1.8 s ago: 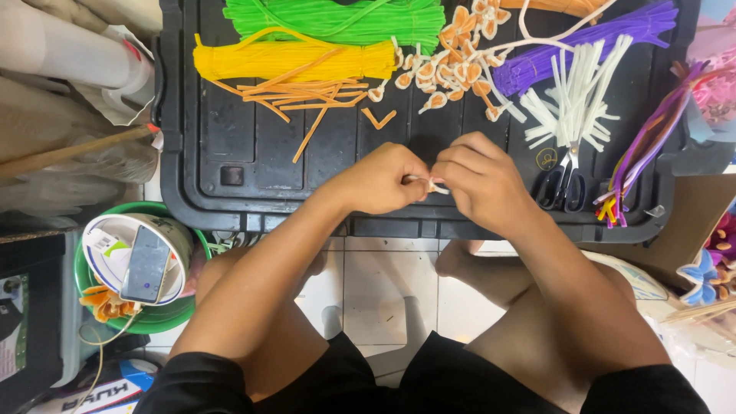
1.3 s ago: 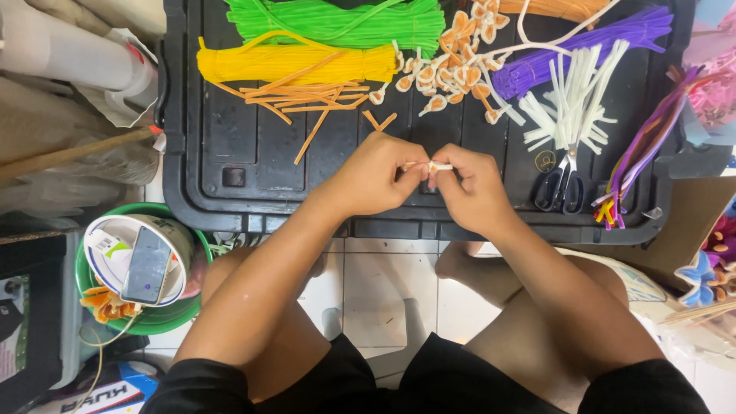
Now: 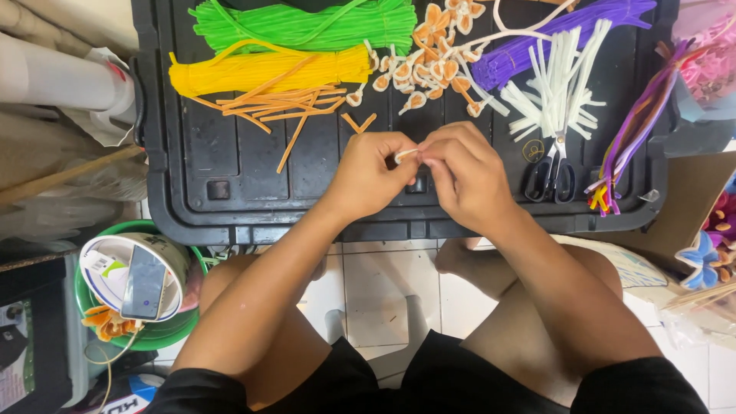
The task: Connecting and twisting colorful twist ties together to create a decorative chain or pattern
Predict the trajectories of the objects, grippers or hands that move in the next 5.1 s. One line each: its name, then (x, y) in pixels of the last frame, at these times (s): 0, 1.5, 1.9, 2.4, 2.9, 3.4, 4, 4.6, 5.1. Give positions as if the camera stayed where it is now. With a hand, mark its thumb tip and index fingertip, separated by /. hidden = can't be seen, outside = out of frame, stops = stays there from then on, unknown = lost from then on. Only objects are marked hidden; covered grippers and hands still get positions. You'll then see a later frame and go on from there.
orange and white pipe cleaner petal: (407, 153) (403, 171) (410, 179) (396, 155) (397, 169) (401, 169) (404, 177) (402, 169) (385, 137)
left hand: (415, 156)/(422, 163) (407, 173)/(406, 181) (413, 179)/(404, 194) (403, 156)/(404, 168) (398, 167)/(405, 180) (409, 172)/(414, 185) (403, 183)/(404, 189) (408, 174)/(412, 182) (405, 134)/(411, 130)
right hand: (427, 150)/(420, 160) (423, 167)/(422, 172) (431, 172)/(427, 177) (422, 153)/(413, 150) (407, 167)/(403, 168) (423, 165)/(424, 190) (412, 177)/(415, 183) (419, 161)/(425, 190) (407, 149)/(401, 165)

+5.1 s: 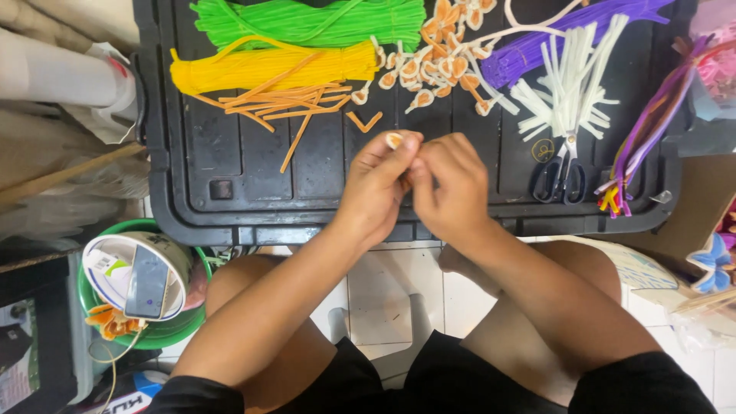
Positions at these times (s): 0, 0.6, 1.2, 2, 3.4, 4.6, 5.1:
orange and white pipe cleaner petal: (394, 140) (435, 135) (436, 130) (431, 131) (432, 135) (449, 106) (442, 109)
left hand: (415, 138)/(421, 133) (442, 150)/(433, 143) (431, 133)/(435, 150) (428, 135)/(426, 151) (429, 132)/(428, 151) (435, 162)/(439, 135) unknown
right hand: (418, 154)/(411, 170) (449, 124)/(443, 125) (454, 117)/(433, 133) (442, 117)/(430, 133) (438, 122)/(434, 137) (459, 91)/(457, 111) (451, 94)/(453, 117)

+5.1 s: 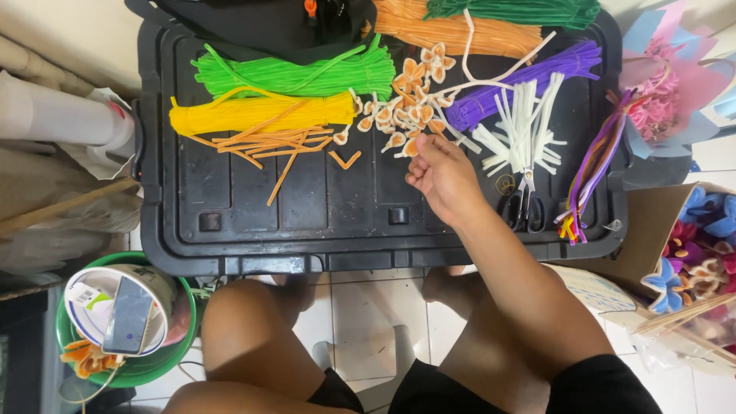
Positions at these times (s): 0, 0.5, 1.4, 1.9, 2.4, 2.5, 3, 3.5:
right hand: (418, 134)/(421, 153) (413, 143)/(415, 160) (404, 141)/(408, 161) (410, 142)/(407, 153) (419, 132)/(414, 140) (422, 130)/(417, 138) (420, 127)/(416, 142) (422, 125)/(417, 145)

